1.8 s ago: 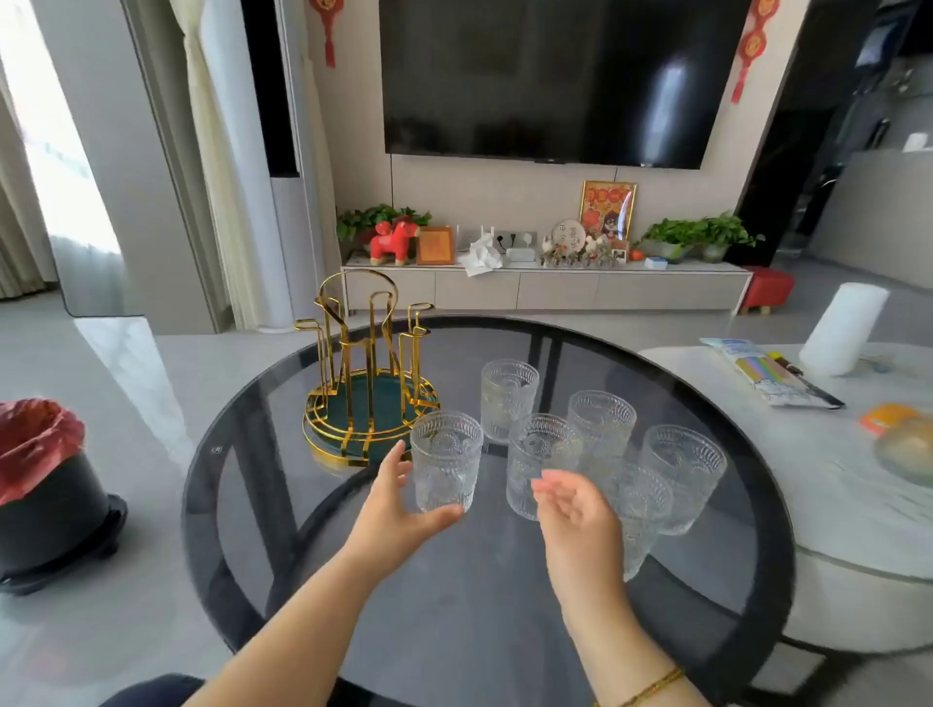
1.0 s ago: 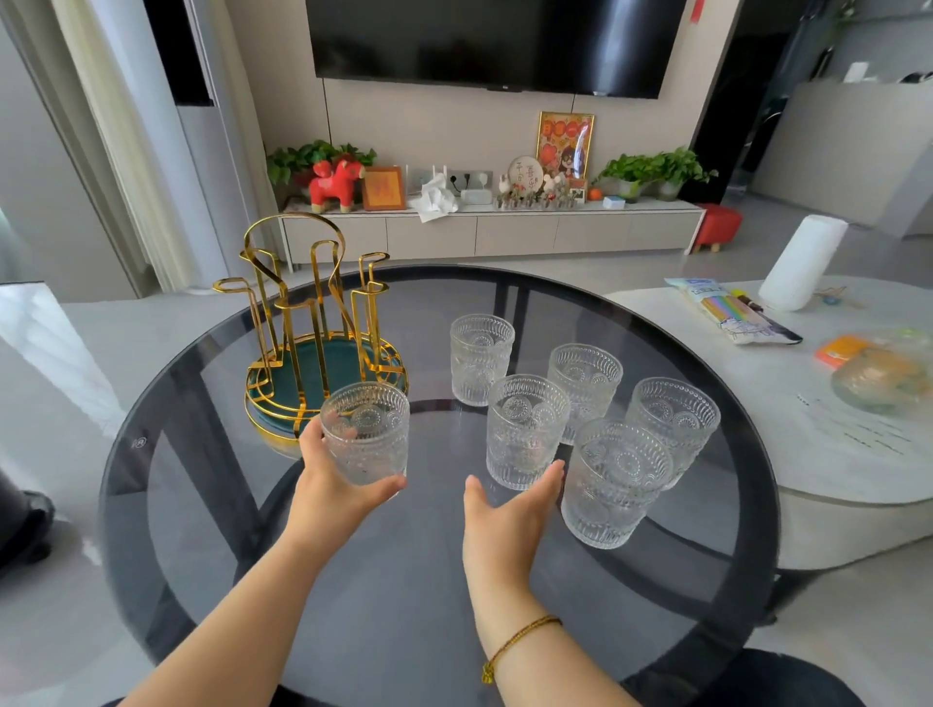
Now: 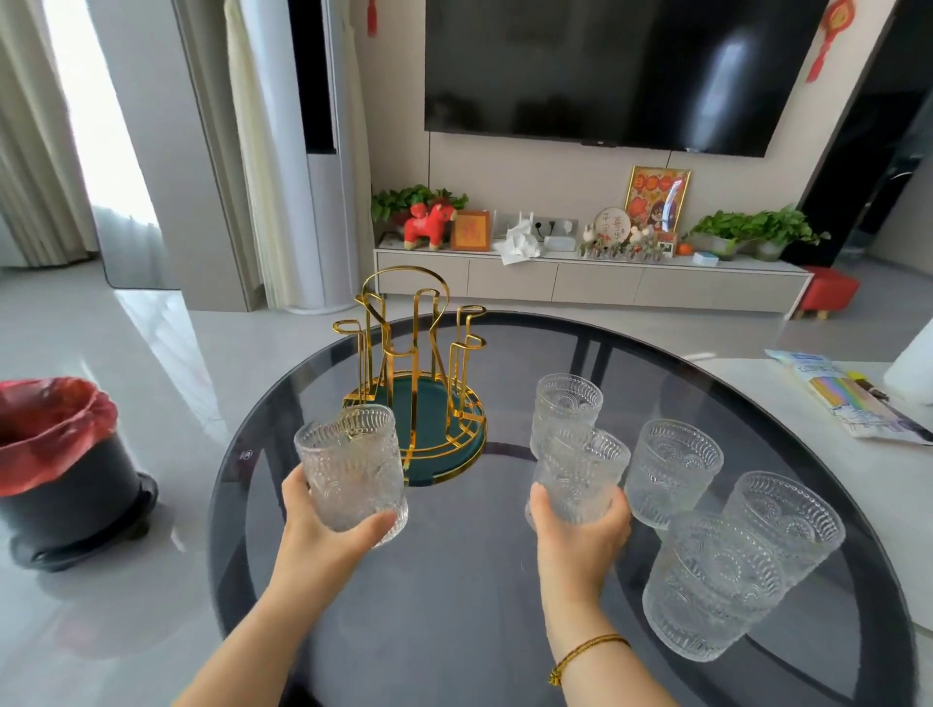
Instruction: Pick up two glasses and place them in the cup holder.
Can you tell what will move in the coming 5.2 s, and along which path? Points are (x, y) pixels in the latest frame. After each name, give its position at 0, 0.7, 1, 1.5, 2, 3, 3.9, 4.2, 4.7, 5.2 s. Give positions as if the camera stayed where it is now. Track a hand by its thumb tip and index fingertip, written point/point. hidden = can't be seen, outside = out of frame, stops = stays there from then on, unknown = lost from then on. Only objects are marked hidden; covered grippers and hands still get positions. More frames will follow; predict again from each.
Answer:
clear embossed drinking glass: (354, 474) (328, 469) (304, 458) (292, 441) (312, 340) (395, 381) stops
clear embossed drinking glass: (579, 475) (494, 334) (459, 353) (457, 374) (461, 376) stops
clear embossed drinking glass: (710, 589) (710, 589) (710, 589) (710, 589) (710, 589) (710, 589) (710, 589) (688, 575) (685, 567) (666, 541)
clear embossed drinking glass: (780, 531) (780, 531) (780, 531) (780, 531) (780, 531) (780, 531) (780, 531) (780, 531) (763, 522) (775, 514)
left hand: (391, 510)/(328, 453) (356, 506)/(291, 464) (330, 489)/(276, 445) (302, 479)/(273, 421) (314, 370)/(278, 308) (416, 380)/(429, 320) (619, 532)/(615, 476) (747, 678)/(663, 523) (736, 640)/(683, 551) (748, 639)/(683, 536)
right hand: (530, 486)/(600, 477) (478, 335)/(525, 280) (441, 353)/(460, 290) (433, 372)/(441, 308) (437, 361)/(461, 295) (446, 360)/(473, 306) (719, 427)/(715, 388) (828, 555)/(874, 527) (711, 559)/(787, 507) (728, 553)/(788, 502)

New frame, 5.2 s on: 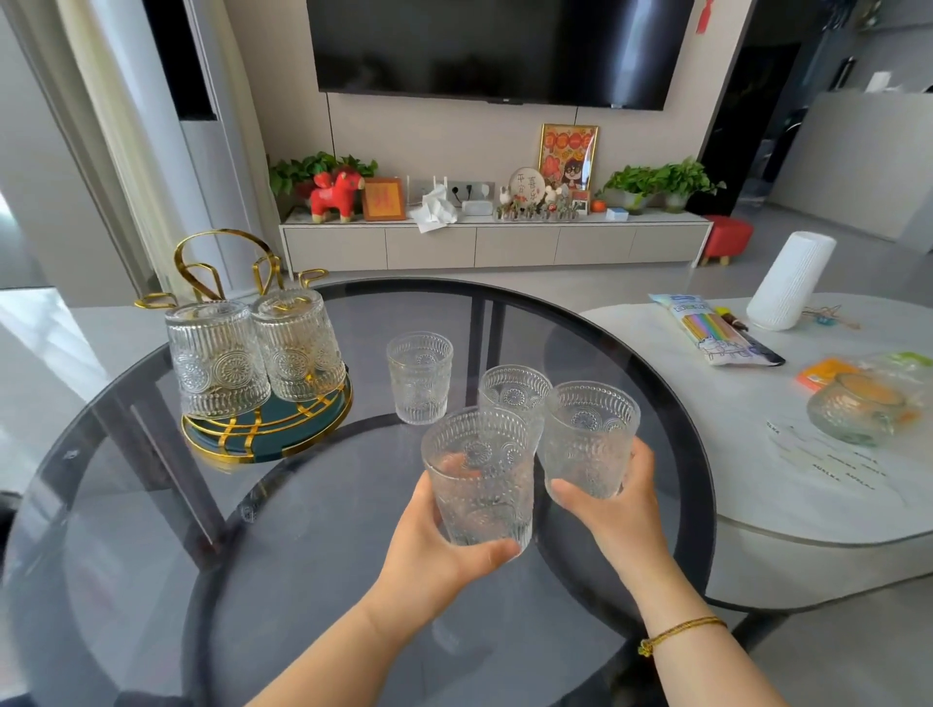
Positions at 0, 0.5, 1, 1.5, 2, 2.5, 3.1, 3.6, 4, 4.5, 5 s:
clear embossed drinking glass: (480, 480) (216, 452) (46, 423) (36, 382) (33, 374) (33, 358) (31, 258) (106, 260) (146, 328) (149, 340) (152, 341)
clear embossed drinking glass: (588, 440) (454, 355) (355, 225) (313, 254) (322, 286) (322, 294) stops
left hand: (521, 557)/(482, 472) (254, 517)/(198, 445) (82, 462)/(7, 416) (59, 419)/(4, 387) (27, 419)/(4, 385) (20, 381)/(7, 361) (44, 256)/outside (136, 256)/(133, 191) (164, 334)/(186, 268) (159, 340)/(193, 281) (163, 254)/(161, 242)
right hand: (548, 482)/(602, 428) (439, 379)/(486, 338) (325, 207)/(388, 166) (273, 251)/(296, 189) (290, 297)/(289, 256) (299, 272)/(300, 226) (236, 226)/(223, 224) (248, 237)/(229, 227) (251, 243)/(228, 229) (249, 249)/(224, 226) (293, 233)/(269, 207)

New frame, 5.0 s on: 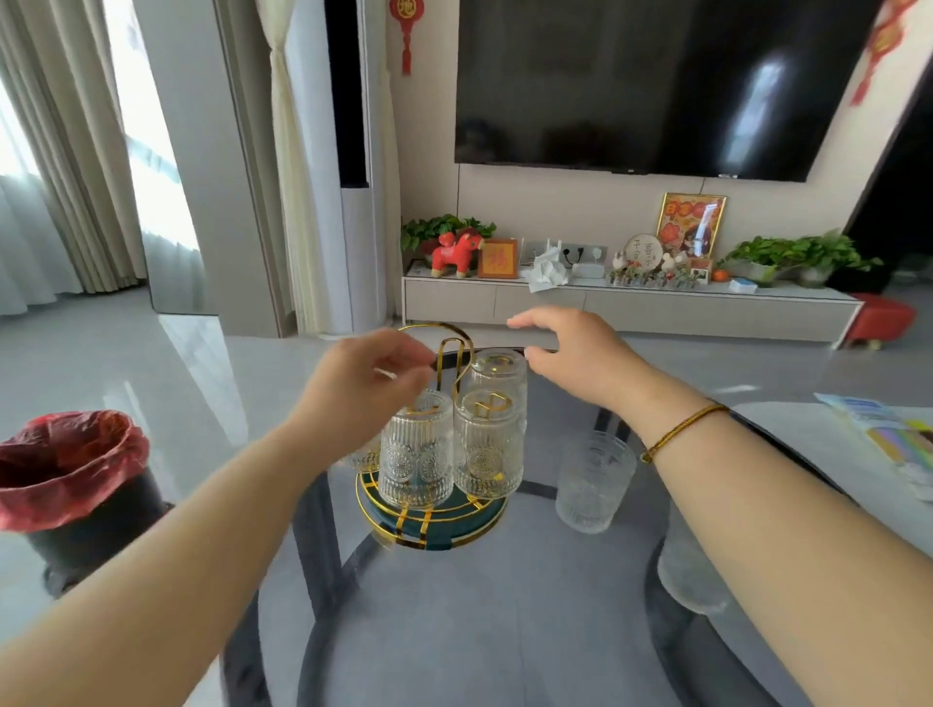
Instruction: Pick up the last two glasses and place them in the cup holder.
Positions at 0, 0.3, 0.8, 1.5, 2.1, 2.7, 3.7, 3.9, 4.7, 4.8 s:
clear embossed drinking glass: (593, 483) (593, 483) (597, 479) (628, 461) (311, 318) (286, 313) (290, 325) (295, 330) (329, 279) (338, 285)
clear embossed drinking glass: (694, 566) (694, 566) (706, 546) (711, 503) (569, 316) (454, 300) (442, 365) stops
left hand: (430, 368)/(442, 364) (601, 537)/(602, 510) (632, 528)/(555, 455) (669, 503)/(609, 439) (341, 341)/(280, 308) (301, 322)/(263, 304) (295, 336)/(264, 317) (301, 335)/(267, 317) (334, 290)/(304, 254) (343, 293)/(316, 252)
right hand: (526, 345)/(499, 315) (708, 451)/(719, 421) (662, 572)/(750, 526) (681, 530)/(729, 483) (569, 301)/(613, 290) (434, 293)/(444, 245) (425, 379)/(418, 339) (424, 378)/(417, 332) (400, 335)/(399, 328) (405, 322)/(403, 325)

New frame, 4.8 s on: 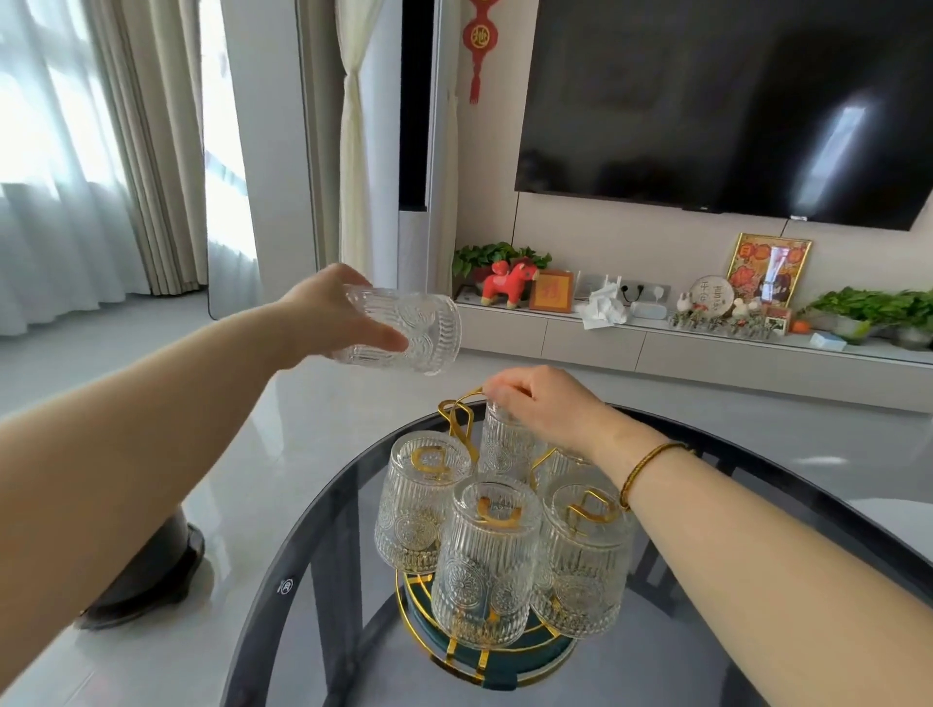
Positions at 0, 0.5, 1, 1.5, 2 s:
clear embossed drinking glass: (399, 331) (437, 374) (452, 410) (458, 419) (463, 438)
left hand: (406, 343)/(378, 289) (445, 391)/(465, 325) (467, 445)/(480, 376) (450, 437)/(475, 386) (482, 389)/(494, 372)
right hand: (476, 385)/(471, 384) (480, 384)/(466, 382) (483, 379)/(470, 398) (483, 381)/(463, 389) (563, 421)/(543, 415)

